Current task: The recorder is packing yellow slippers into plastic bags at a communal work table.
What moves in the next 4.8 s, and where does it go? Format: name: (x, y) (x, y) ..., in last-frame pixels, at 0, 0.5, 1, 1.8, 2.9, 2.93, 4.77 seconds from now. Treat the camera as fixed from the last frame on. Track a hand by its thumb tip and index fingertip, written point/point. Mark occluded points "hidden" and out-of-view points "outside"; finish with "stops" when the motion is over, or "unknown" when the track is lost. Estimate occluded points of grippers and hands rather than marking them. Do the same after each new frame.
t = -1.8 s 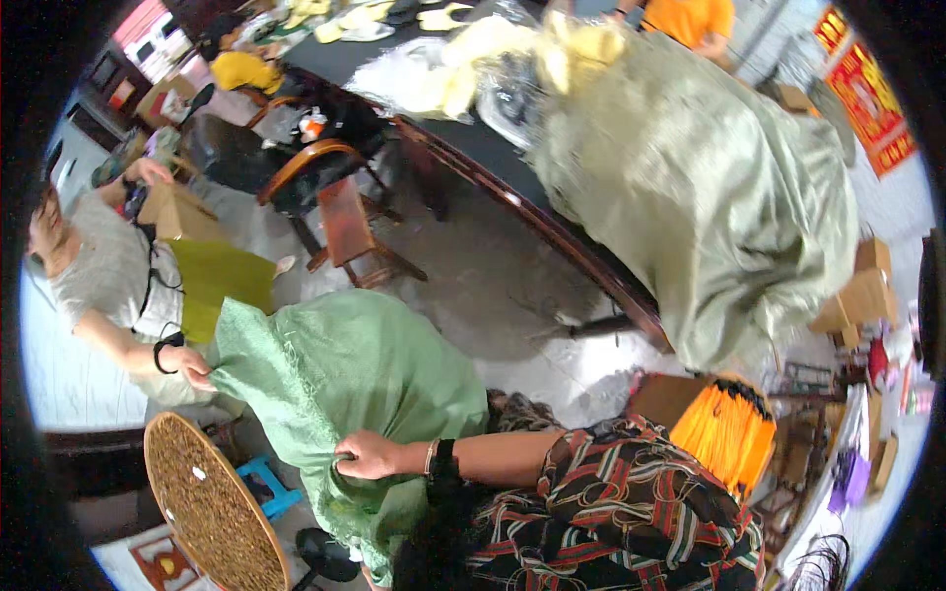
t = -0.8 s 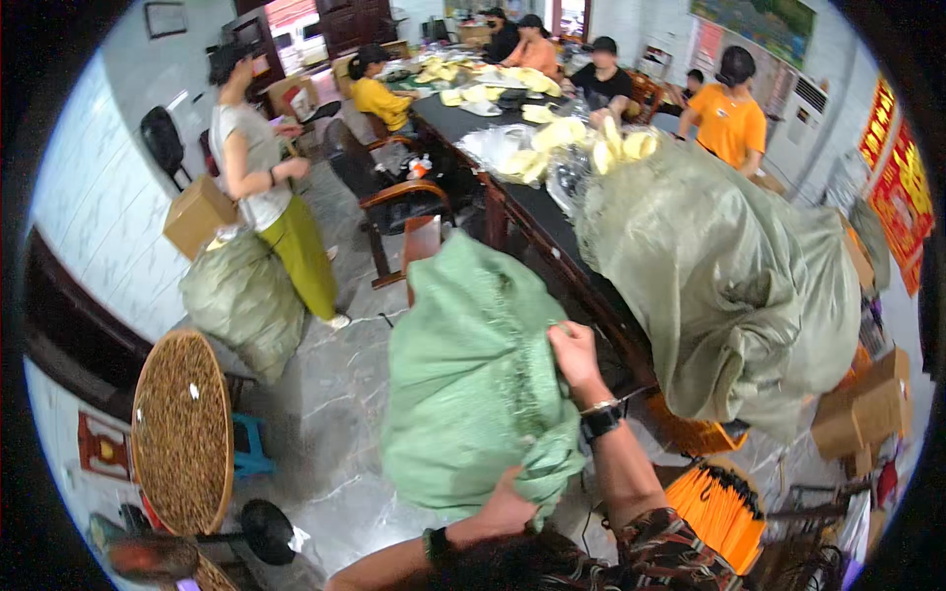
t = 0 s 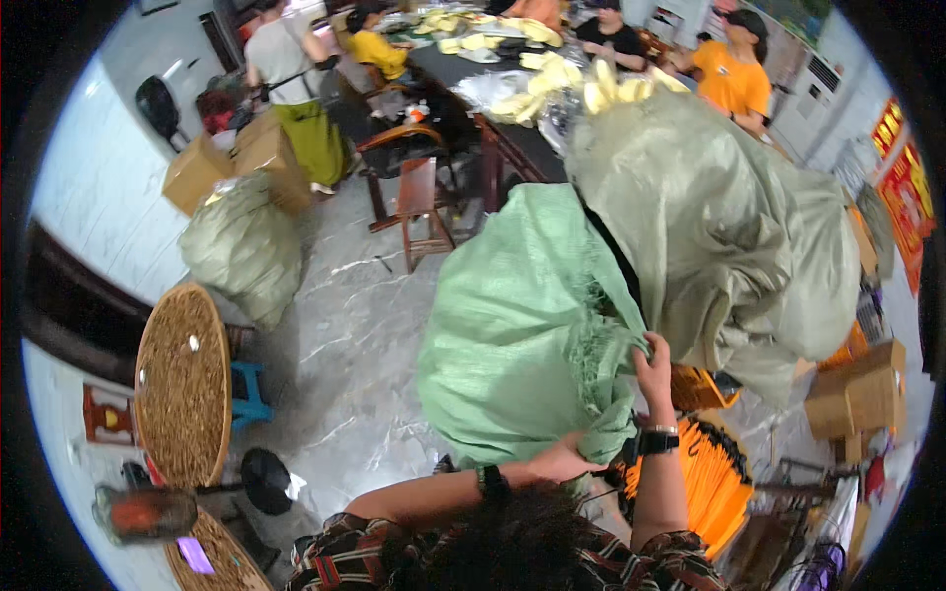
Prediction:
green woven sack: (525, 332) (520, 348) (521, 380) (553, 397) (513, 386) (514, 384) (545, 317)
left hand: (610, 467)/(604, 443) (524, 513)/(526, 446) (497, 523)/(501, 521) (457, 502)/(456, 492) (315, 503)/(316, 505) (312, 497)/(313, 502) (315, 298)/(319, 305)
right hand: (637, 353)/(648, 340) (545, 500)/(558, 489) (644, 438)/(641, 423) (660, 500)/(663, 497) (514, 428)/(556, 403) (510, 424)/(554, 400) (534, 345)/(569, 355)

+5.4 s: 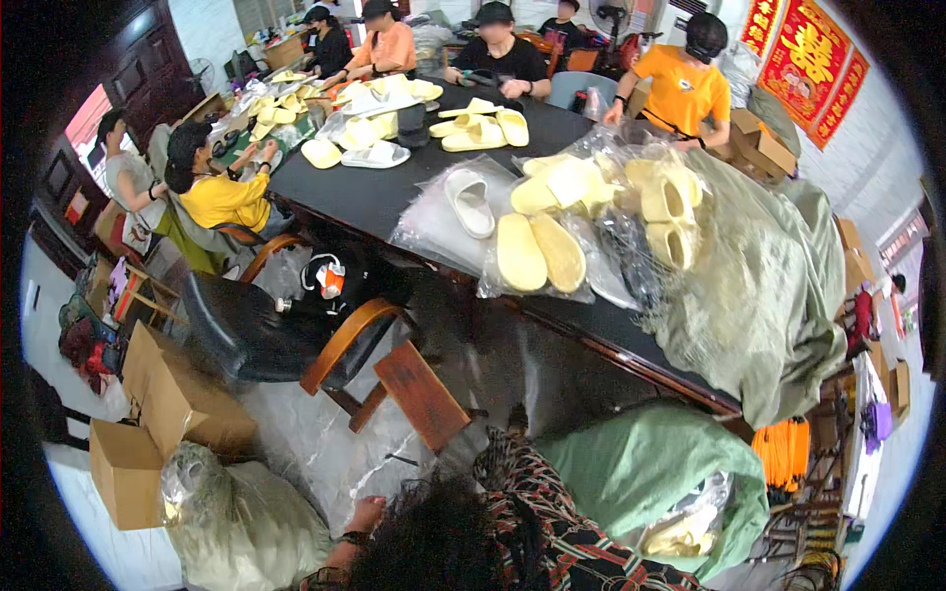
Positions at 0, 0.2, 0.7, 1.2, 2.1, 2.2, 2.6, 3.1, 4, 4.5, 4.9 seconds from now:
small wooden stool: (423, 394) (423, 394) (423, 388) (410, 385) hidden hidden hidden (394, 341) hidden hidden hidden
left hand: (385, 494)/(387, 495) (401, 481)/(404, 489) (443, 433)/(447, 439) (438, 397)/(438, 405) (400, 301)/(402, 306) (408, 288)/(409, 293) (435, 289)/(436, 295) (363, 317)/(363, 326) (360, 339)/(351, 343) (367, 325)/(367, 319) (338, 313)/(334, 312)
right hand: (578, 526)/(580, 521) (614, 497)/(616, 495) (621, 384)/(618, 384) (608, 386)/(602, 379) (531, 305)/(539, 314) (535, 282)/(540, 287) (529, 249)/(531, 249) (501, 262)/(500, 261) (497, 354)/(488, 345) (480, 354)/(474, 345) (470, 347)/(468, 340)

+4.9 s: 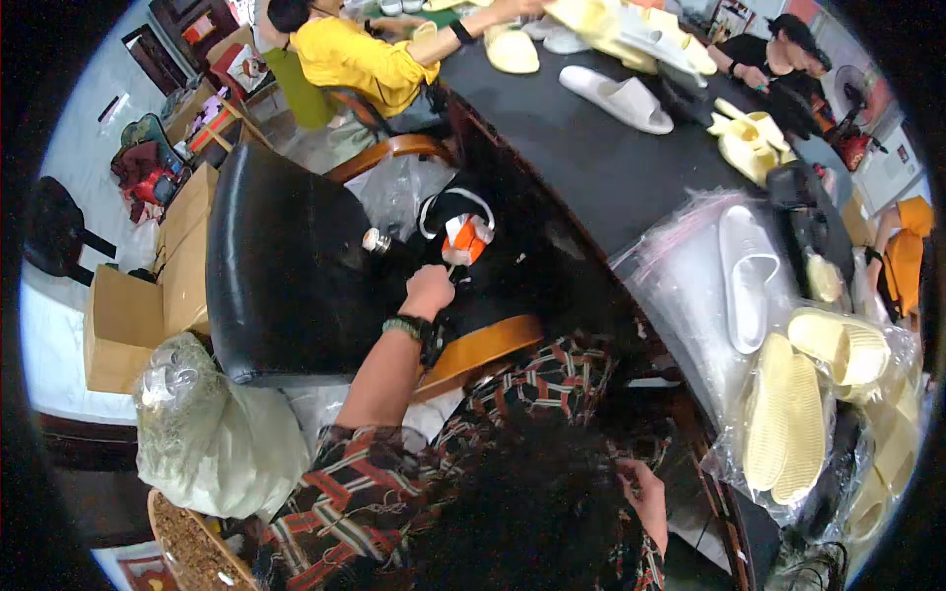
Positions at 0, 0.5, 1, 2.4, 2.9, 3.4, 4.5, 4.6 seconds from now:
black cup: hidden hidden hidden hidden (637, 330) (705, 366) (825, 531) (824, 535)
left hand: (450, 288)/(443, 282) (463, 328)/(433, 301) (461, 353)/(447, 318) (534, 312)/(527, 265) (638, 354)/(633, 290) (737, 371)/(744, 278) (594, 347)/(596, 336) (595, 347)/(597, 336)
right hand: (620, 479)/(622, 464) (622, 460)/(625, 447) (618, 463)/(623, 453) (565, 374)/(598, 310) (600, 357)/(648, 294) (669, 408)/(733, 338) (825, 585)/(822, 484) (824, 581)/(821, 488)

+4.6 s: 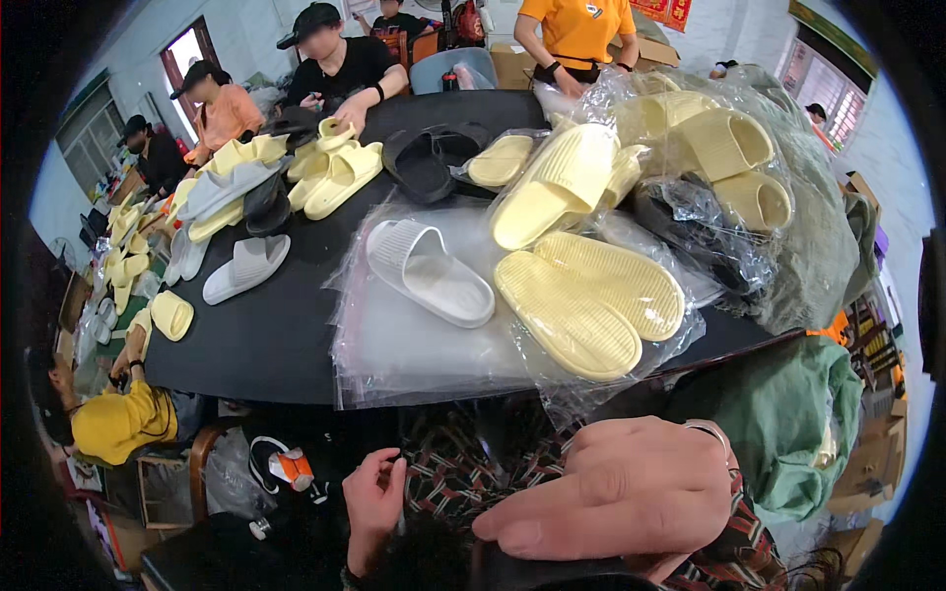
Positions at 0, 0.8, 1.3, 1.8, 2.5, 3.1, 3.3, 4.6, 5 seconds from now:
black cup: (559, 570) (548, 560) (619, 545) (704, 501) (631, 515) (510, 552) (469, 563) (319, 577) outside
left hand: (399, 464)/(393, 455) (402, 459)/(397, 451) (389, 458)/(387, 445) (287, 589)/(343, 582) unknown
right hand: outside/(509, 524) (587, 582)/(551, 564) (677, 548)/(568, 507) (723, 544)/(691, 423) (639, 548)/(607, 420) outside/(463, 502) outside/(417, 486) (454, 368)/(442, 342) (459, 372)/(452, 346)

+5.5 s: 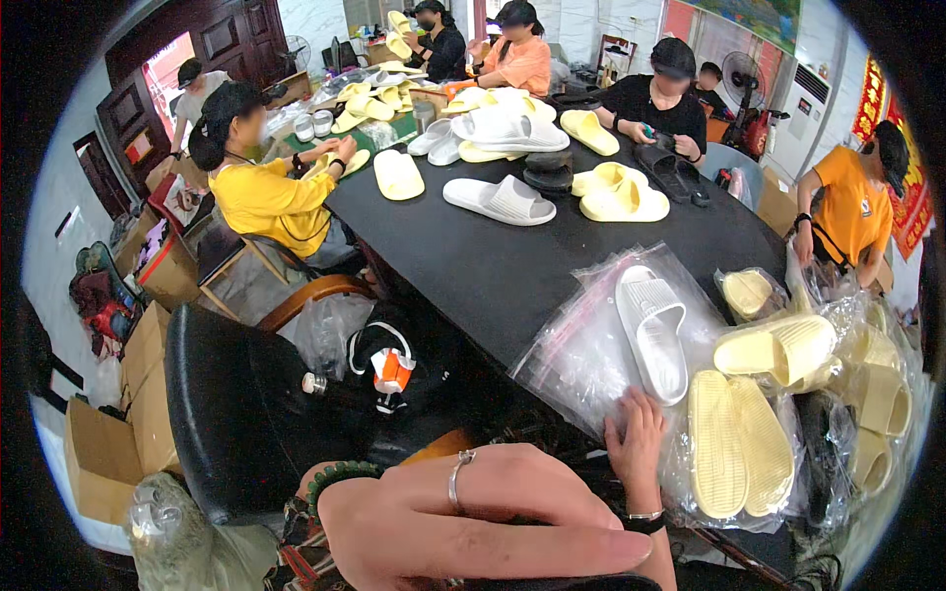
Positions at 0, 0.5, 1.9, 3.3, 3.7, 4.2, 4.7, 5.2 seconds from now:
black cup: (584, 584) (529, 559) (500, 590) outside outside outside (448, 587) (440, 583)
left hand: outside/(627, 525) outside/(583, 589) outside/(548, 570) outside/(510, 526) outside/(499, 513) outside outside outside

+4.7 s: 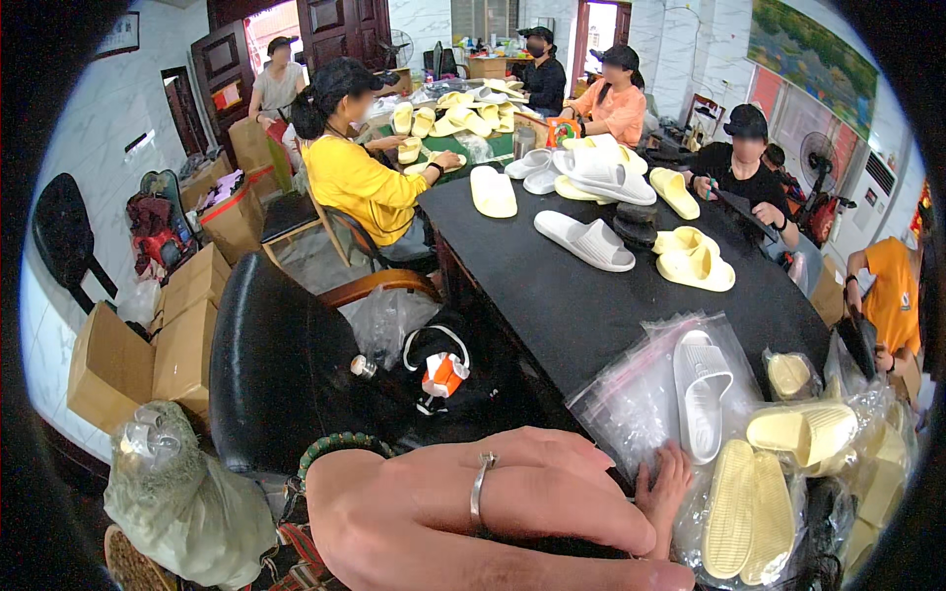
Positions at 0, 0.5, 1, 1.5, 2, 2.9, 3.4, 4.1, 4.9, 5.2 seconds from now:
black cup: (561, 555) (552, 552) (558, 573) (578, 569) (602, 565) (611, 562) (621, 575) (598, 553) (597, 576) (602, 562)
left hand: outside/(635, 577) outside/(620, 584) outside outside/(631, 586) outside/(645, 536) outside/(639, 537) outside/(646, 540) outside/(658, 582) outside/(664, 578) outside

